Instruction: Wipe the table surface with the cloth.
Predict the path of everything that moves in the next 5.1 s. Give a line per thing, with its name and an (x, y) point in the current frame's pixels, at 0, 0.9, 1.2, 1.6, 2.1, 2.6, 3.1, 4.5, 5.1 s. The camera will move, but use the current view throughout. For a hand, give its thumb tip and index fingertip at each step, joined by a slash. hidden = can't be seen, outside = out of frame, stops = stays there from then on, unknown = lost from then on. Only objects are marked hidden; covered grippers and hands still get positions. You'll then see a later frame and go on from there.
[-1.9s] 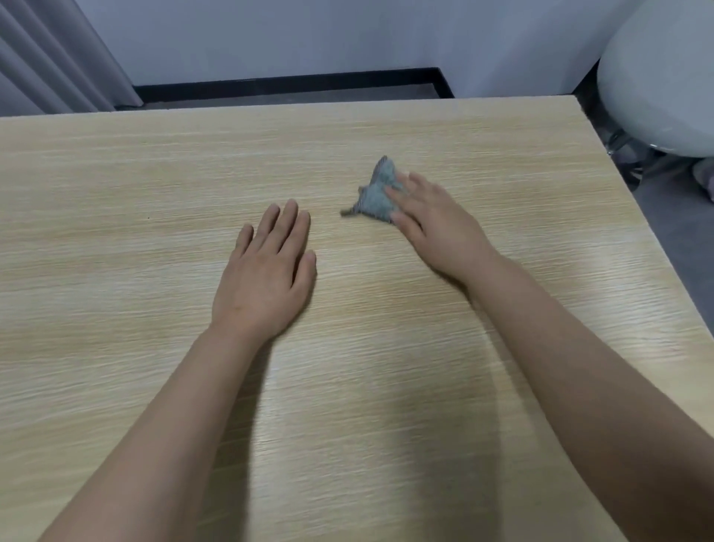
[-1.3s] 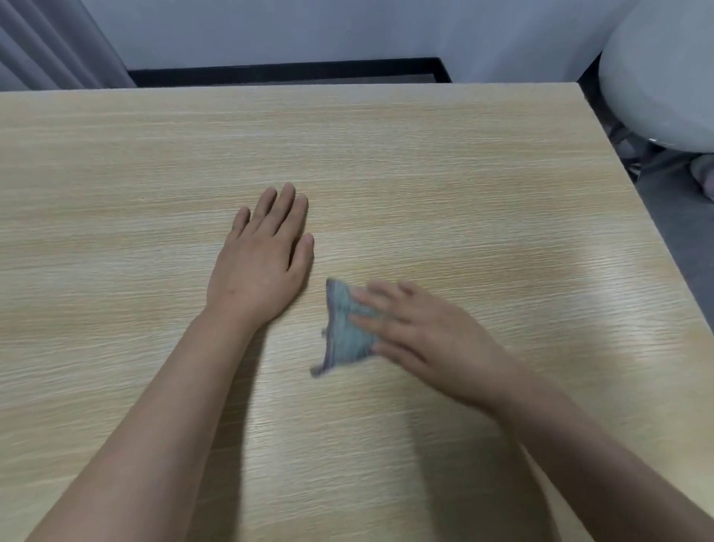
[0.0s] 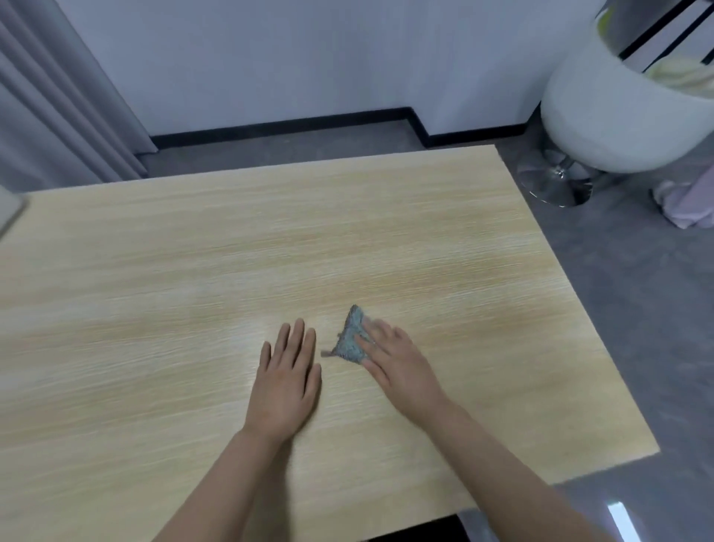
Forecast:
blue-gray cleaning cloth: (355, 339) (337, 397) (374, 308) (365, 338) (441, 322) (359, 490) (420, 409) (416, 398) (258, 490)
left hand: (315, 365)/(308, 329) (309, 416)/(303, 378) (305, 421)/(302, 385) (305, 428)/(302, 380) (299, 450)/(298, 394) (300, 482)/(291, 418) (294, 525)/(284, 467) (213, 537)/(210, 464) (200, 540)/(211, 472)
right hand: (364, 357)/(360, 342) (349, 427)/(337, 405) (388, 316)/(379, 290) (378, 374)/(370, 340) (448, 339)/(447, 312) (379, 513)/(364, 489) (432, 432)/(424, 401) (425, 422)/(425, 385) (283, 516)/(268, 481)

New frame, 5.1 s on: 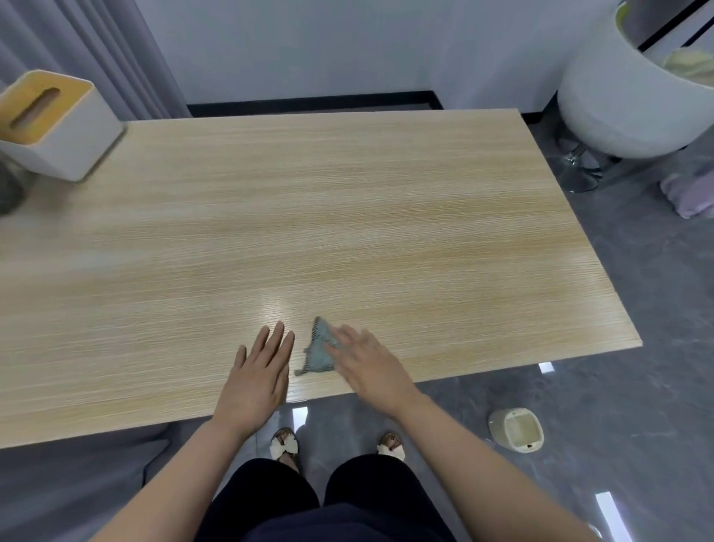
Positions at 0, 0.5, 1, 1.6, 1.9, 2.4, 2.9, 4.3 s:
blue-gray cleaning cloth: (322, 349) (339, 327) (408, 286) (348, 312) (401, 271) (288, 307) (365, 236) (334, 192)
left hand: (287, 366)/(287, 331) (284, 366)/(289, 328) (284, 367)/(288, 329) (285, 366)/(289, 330) (284, 366)/(288, 341) (246, 322)/(248, 293) (274, 260)/(269, 239) (271, 265)/(270, 243)
right hand: (343, 367)/(329, 345) (358, 356)/(344, 326) (414, 302)/(414, 279) (365, 324)/(353, 300) (400, 289)/(403, 266) (303, 319)/(292, 295) (372, 256)/(367, 237) (342, 205)/(338, 188)

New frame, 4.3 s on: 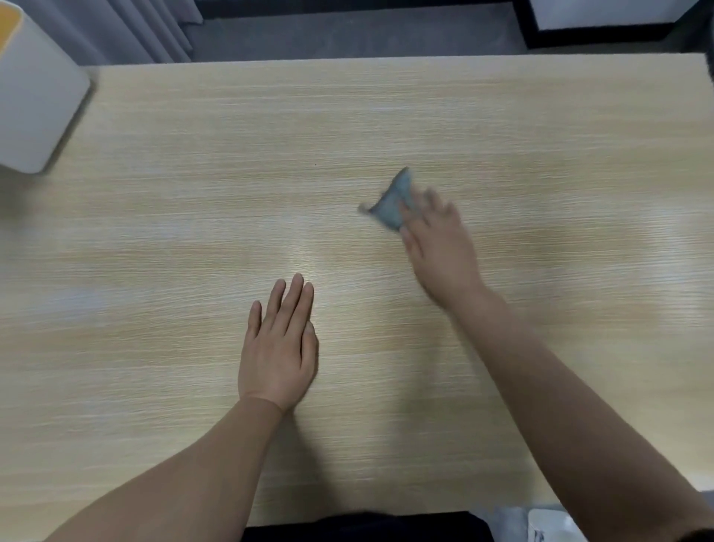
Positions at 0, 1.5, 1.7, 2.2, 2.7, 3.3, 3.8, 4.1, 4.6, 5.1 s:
blue-gray cleaning cloth: (398, 206) (366, 191) (352, 217) (376, 120) (341, 193) (347, 139) (403, 60) (407, 59) (387, 53) (326, 126)
left hand: (306, 324)/(304, 283) (310, 251)/(312, 220) (308, 187)/(301, 153) (304, 182)/(298, 150) stops
right hand: (409, 228)/(404, 198) (375, 208)/(367, 180) (362, 235)/(355, 215) (383, 133)/(381, 109) (355, 209)/(342, 199) (359, 155)/(350, 135) (408, 72)/(412, 51) (408, 76)/(412, 48) (392, 62)/(397, 42) (335, 143)/(332, 120)

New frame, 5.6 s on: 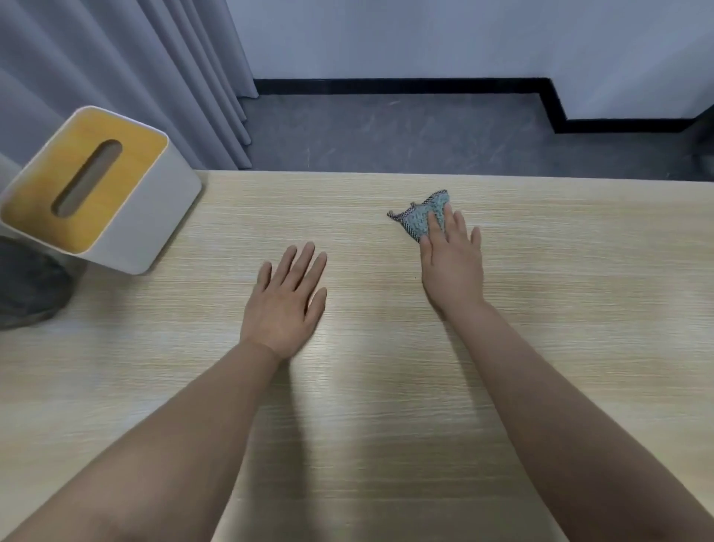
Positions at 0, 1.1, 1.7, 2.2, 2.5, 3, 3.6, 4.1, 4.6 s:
blue-gray cleaning cloth: (428, 219) (362, 166) (414, 188) (363, 208) (376, 208) (376, 221) (320, 426) (398, 261) (365, 375)
left hand: (324, 286)/(322, 247) (320, 288)/(307, 248) (316, 289)/(307, 251) (314, 289)/(306, 249) (315, 290)/(307, 251) (315, 290)/(306, 252) (316, 295)/(307, 257) (303, 415)/(296, 366) (303, 414)/(297, 365)
right hand: (429, 234)/(434, 209) (368, 175)/(370, 154) (414, 203)/(422, 180) (373, 222)/(369, 194) (383, 225)/(384, 199) (388, 236)/(384, 209) (335, 456)/(322, 421) (407, 280)/(407, 251) (385, 398)/(367, 366)

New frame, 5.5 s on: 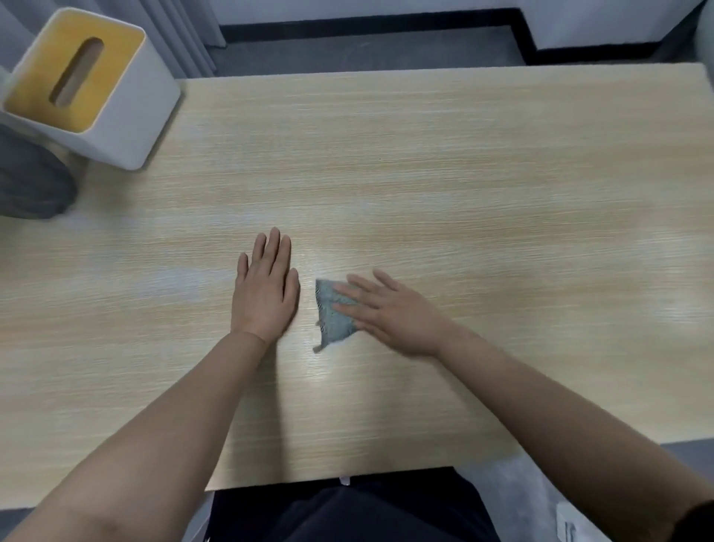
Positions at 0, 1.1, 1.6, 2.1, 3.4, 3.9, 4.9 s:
blue-gray cleaning cloth: (338, 311) (374, 299) (347, 385) (290, 423) (331, 433) (242, 437) (295, 448)
left hand: (291, 269)/(282, 236) (272, 424)/(276, 367) (265, 443)/(272, 378) (261, 458)/(269, 390) (206, 463)/(211, 398) (184, 447)/(181, 395) (179, 445)/(182, 393)
right hand: (358, 322)/(340, 304) (380, 321)/(379, 288) (362, 408)/(351, 373) (283, 467)/(287, 425) (294, 473)/(311, 394) (207, 474)/(212, 416) (269, 479)/(268, 430)

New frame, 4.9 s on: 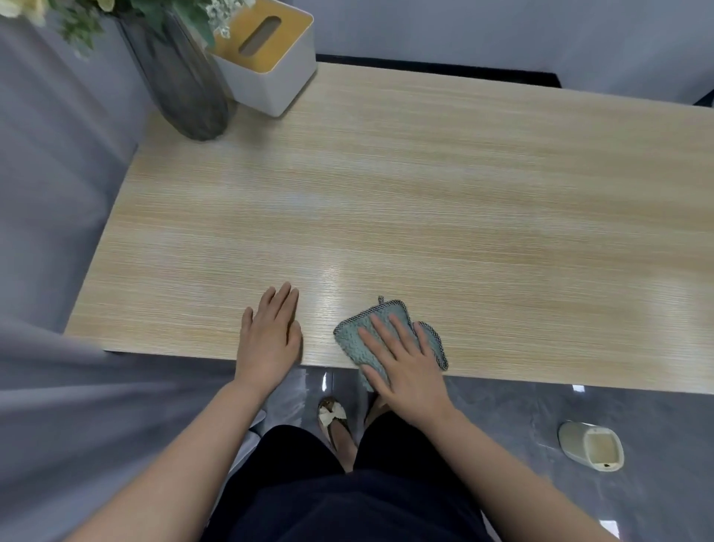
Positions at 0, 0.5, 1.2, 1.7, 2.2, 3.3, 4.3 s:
blue-gray cleaning cloth: (388, 341) (372, 239) (356, 237) (357, 193) (385, 138) (366, 82) (370, 123)
left hand: (295, 320)/(294, 287) (298, 291)/(296, 259) (301, 235)/(295, 211) (306, 200)/(302, 177) (312, 154)/(307, 134) (331, 133)/(328, 114) (328, 134)/(321, 108)
right hand: (366, 361)/(364, 326) (347, 249)/(352, 218) (333, 253)/(328, 225) (338, 204)/(333, 187) (369, 140)/(370, 122) (342, 79)/(350, 64) (349, 128)/(347, 108)

